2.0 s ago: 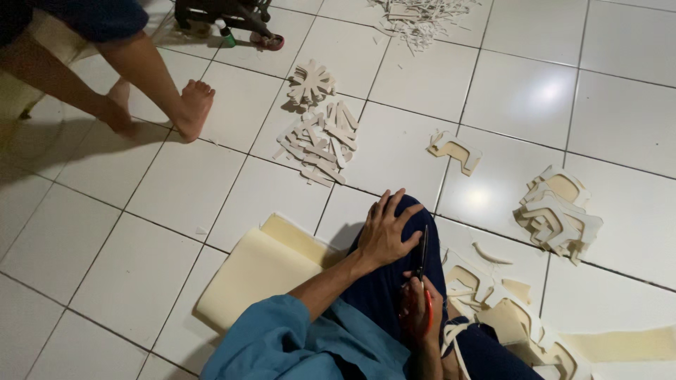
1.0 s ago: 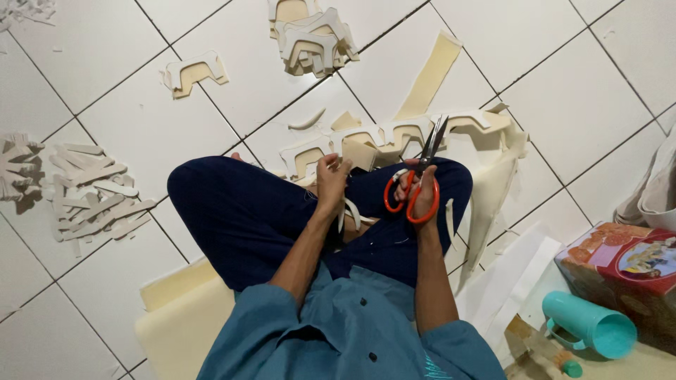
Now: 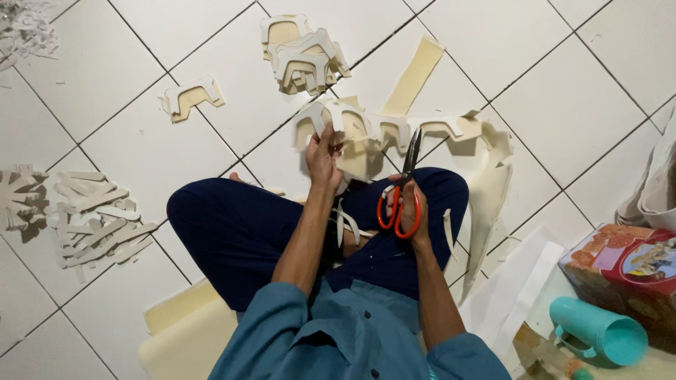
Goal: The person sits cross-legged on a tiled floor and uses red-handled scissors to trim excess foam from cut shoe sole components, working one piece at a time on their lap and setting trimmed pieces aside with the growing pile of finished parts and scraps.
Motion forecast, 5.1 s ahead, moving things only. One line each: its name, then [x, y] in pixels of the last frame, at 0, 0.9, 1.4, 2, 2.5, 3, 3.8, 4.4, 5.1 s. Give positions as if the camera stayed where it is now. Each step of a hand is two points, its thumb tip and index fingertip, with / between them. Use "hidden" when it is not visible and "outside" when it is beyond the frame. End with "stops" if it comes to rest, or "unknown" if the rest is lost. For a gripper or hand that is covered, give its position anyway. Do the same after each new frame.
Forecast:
red-handled scissors: [405, 188] [330, 225] [312, 228] [310, 228] [314, 223] [314, 229] [332, 244] [339, 249] [335, 237]
long cream foam strip with sole parts: [449, 129] [433, 148] [423, 149] [423, 151] [427, 153] [457, 160] stops
white U-shaped sole piece: [313, 119] [272, 167] [266, 181] [266, 183] [272, 190] [266, 185] [288, 181] [315, 199] [308, 214]
white U-shaped sole piece: [351, 116] [328, 162] [318, 170] [315, 174] [313, 179] [288, 174] stops
white U-shaped sole piece: [391, 128] [362, 158] [351, 163] [347, 166] [340, 172] [332, 178] stops
white U-shaped sole piece: [435, 126] [406, 149] [397, 152] [395, 153] stops
left hand: [330, 126]/[331, 121] [298, 166]/[300, 171] [285, 182]/[289, 181] [273, 180]/[277, 183] [274, 190]/[276, 189] [268, 195]/[271, 185] [287, 210]/[289, 197] [292, 206]/[292, 180] [292, 213]/[296, 187]
right hand: [413, 184]/[391, 182] [323, 226]/[319, 226] [304, 228]/[300, 229] [301, 230]/[299, 238] [306, 225]/[305, 239] [305, 237]/[301, 231] [324, 251]/[318, 249] [327, 245]/[321, 256] [331, 249]/[325, 244]

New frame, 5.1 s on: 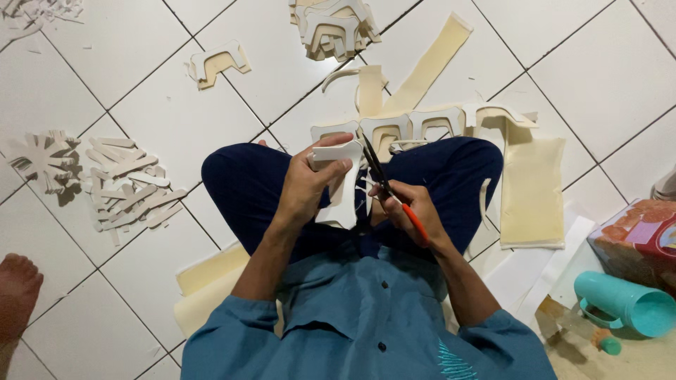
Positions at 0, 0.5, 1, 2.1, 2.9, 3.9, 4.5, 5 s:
red-handled scissors: [388, 189] [406, 181] [366, 190] [405, 171] [371, 189] [374, 186] [379, 192] [381, 192]
long cream foam strip with sole parts: [502, 125] [502, 125] [502, 125] [483, 113] [472, 128] [469, 128] [484, 130] [484, 130]
white U-shaped sole piece: [340, 179] [368, 132] [226, 72] stops
white U-shaped sole piece: [333, 130] [333, 130] [333, 130] [328, 131] [317, 134] [315, 147] [319, 136] [323, 139]
white U-shaped sole piece: [384, 132] hidden hidden [379, 126] [376, 129] [365, 137] stops
white U-shaped sole piece: [436, 122] [436, 122] [436, 122] [427, 114] [421, 125] [410, 128] stops
left hand: [348, 162]/[350, 138] [232, 108]/[235, 102] [334, 158]/[327, 117] [347, 123]/[353, 129] [346, 136]/[340, 136] [330, 147]/[327, 148] [338, 150]/[336, 143] [345, 151]/[345, 137]
right hand: [387, 198]/[374, 198] [408, 171]/[392, 183] [363, 195]/[358, 205] [413, 164]/[389, 172] [365, 186]/[356, 185] [367, 183]/[358, 191] [381, 195]/[360, 190] [381, 197]/[361, 196]

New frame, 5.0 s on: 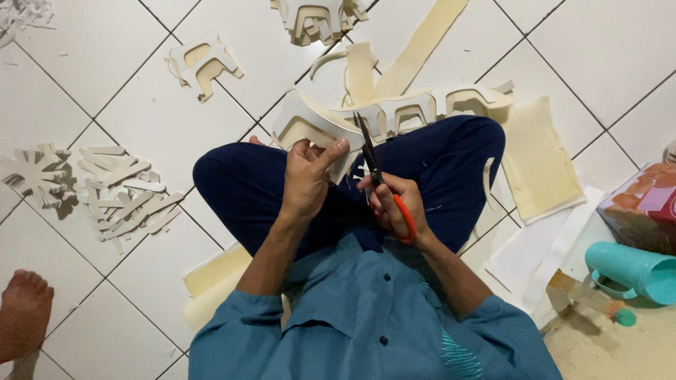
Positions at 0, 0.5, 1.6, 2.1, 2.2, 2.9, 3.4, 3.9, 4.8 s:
red-handled scissors: [381, 183] [386, 191] [382, 190] [388, 189] [385, 188] [376, 172] [423, 191] [398, 187] [381, 178]
long cream foam strip with sole parts: [488, 106] [488, 106] [488, 106] [488, 106] [488, 106] [488, 106] [485, 101] [483, 111] [473, 120]
white U-shaped sole piece: [317, 130] [321, 134] [353, 171] [338, 180] [335, 181] [206, 63] stops
white U-shaped sole piece: [359, 119] [359, 119] [359, 119] [359, 119] [359, 119] [359, 119] [361, 120] [338, 105] [326, 142]
white U-shaped sole piece: [408, 110] [408, 110] [408, 110] [408, 110] [408, 110] [408, 110] [410, 104] [411, 107] [402, 123]
left hand: [340, 143]/[339, 128] [342, 165]/[342, 140] [340, 147]/[338, 129] [346, 161]/[347, 134] [344, 161]/[345, 136] [252, 87]/[256, 81] [384, 107]/[384, 120] [364, 105]/[353, 103] [350, 138]/[339, 142]
right hand: [381, 189]/[360, 188] [384, 199]/[370, 198] [377, 191]/[366, 194] [388, 196]/[370, 193] [385, 195]/[373, 198] [379, 170]/[363, 180] [430, 181]/[404, 191] [404, 177]/[380, 185] [379, 170]/[362, 178]

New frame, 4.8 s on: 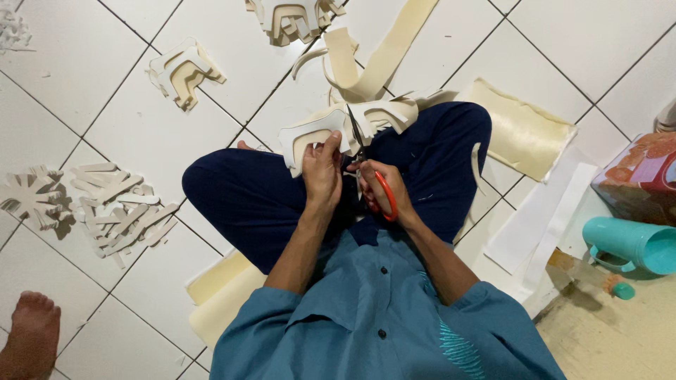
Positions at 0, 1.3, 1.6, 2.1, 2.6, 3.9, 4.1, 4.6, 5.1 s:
red-handled scissors: [369, 171] [361, 173] [366, 172] [363, 176] [370, 185] [369, 179] [371, 176] [374, 169] [341, 153]
long cream foam strip with sole parts: [454, 106] [455, 102] [498, 120] stops
white U-shaped sole piece: [314, 139] [309, 143] [306, 139] [298, 131] [300, 124] [341, 166] [331, 164] [280, 122] [222, 96]
left hand: [335, 134]/[325, 138] [327, 145]/[318, 143] [317, 143]/[309, 140] [316, 146]/[311, 133] [318, 157]/[317, 133] [332, 146]/[332, 126] [324, 143]/[324, 121] [245, 123]/[256, 107] [232, 61]/[232, 60]
right hand: [365, 164]/[350, 173] [359, 168]/[356, 193] [364, 168]/[352, 184] [359, 177]/[344, 177] [366, 189]/[350, 181] [363, 180]/[355, 192] [369, 181]/[357, 186] [369, 164]/[359, 177] [335, 146]/[327, 161]

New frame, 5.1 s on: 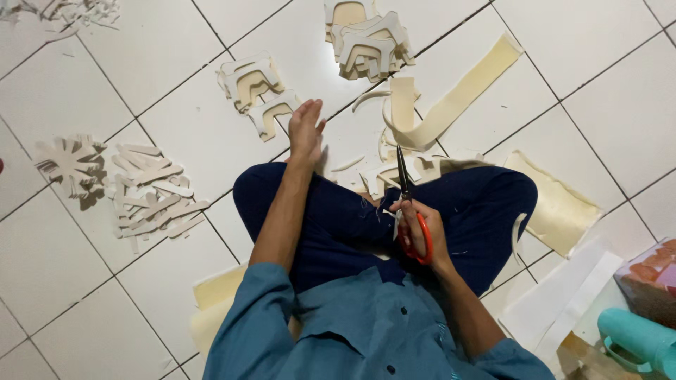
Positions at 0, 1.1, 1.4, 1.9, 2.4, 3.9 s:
red-handled scissors: [409, 209] [466, 178] [479, 204] [422, 230] [414, 215] [413, 217]
long cream foam strip with sole parts: [544, 195] [549, 190] [544, 185] [491, 151] [480, 157] [481, 164]
white U-shaped sole piece: [407, 169] [398, 158] [427, 113] [351, 139] [344, 159] [345, 169]
left hand: [318, 97]/[314, 94] [438, 152]/[432, 172] [479, 108]/[476, 110] [393, 139]/[391, 147] [385, 166]/[385, 171] [384, 180]/[385, 180]
right hand: [406, 202]/[391, 212] [475, 168]/[446, 177] [487, 196]/[460, 191] [426, 228]/[404, 225] [411, 214]/[396, 210] [416, 214]/[404, 234]

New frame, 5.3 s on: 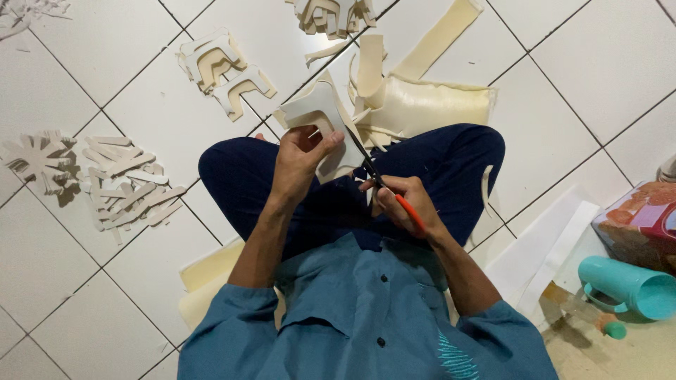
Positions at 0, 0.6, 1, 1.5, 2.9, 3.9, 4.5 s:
red-handled scissors: [380, 184] [384, 184] [387, 180] [386, 183] [454, 206] [436, 227] [391, 197]
long cream foam strip with sole parts: [428, 108] [428, 108] [428, 108] [428, 108] [522, 40] [445, 133] [409, 122]
white U-shaped sole piece: [320, 125] [346, 150] [361, 168] [329, 176] [251, 62] [251, 62] hidden
left hand: [341, 139]/[339, 128] [349, 143]/[351, 127] [351, 142]/[350, 123] [338, 155]/[343, 132] [569, 27]/[556, 55] [432, 138]/[429, 154] [399, 120]/[401, 125]
right hand: [379, 188]/[364, 191] [380, 186]/[378, 207] [382, 181]/[369, 187] [387, 191]/[375, 198] [467, 197]/[434, 203] [442, 218]/[418, 217] [381, 194]/[376, 200]

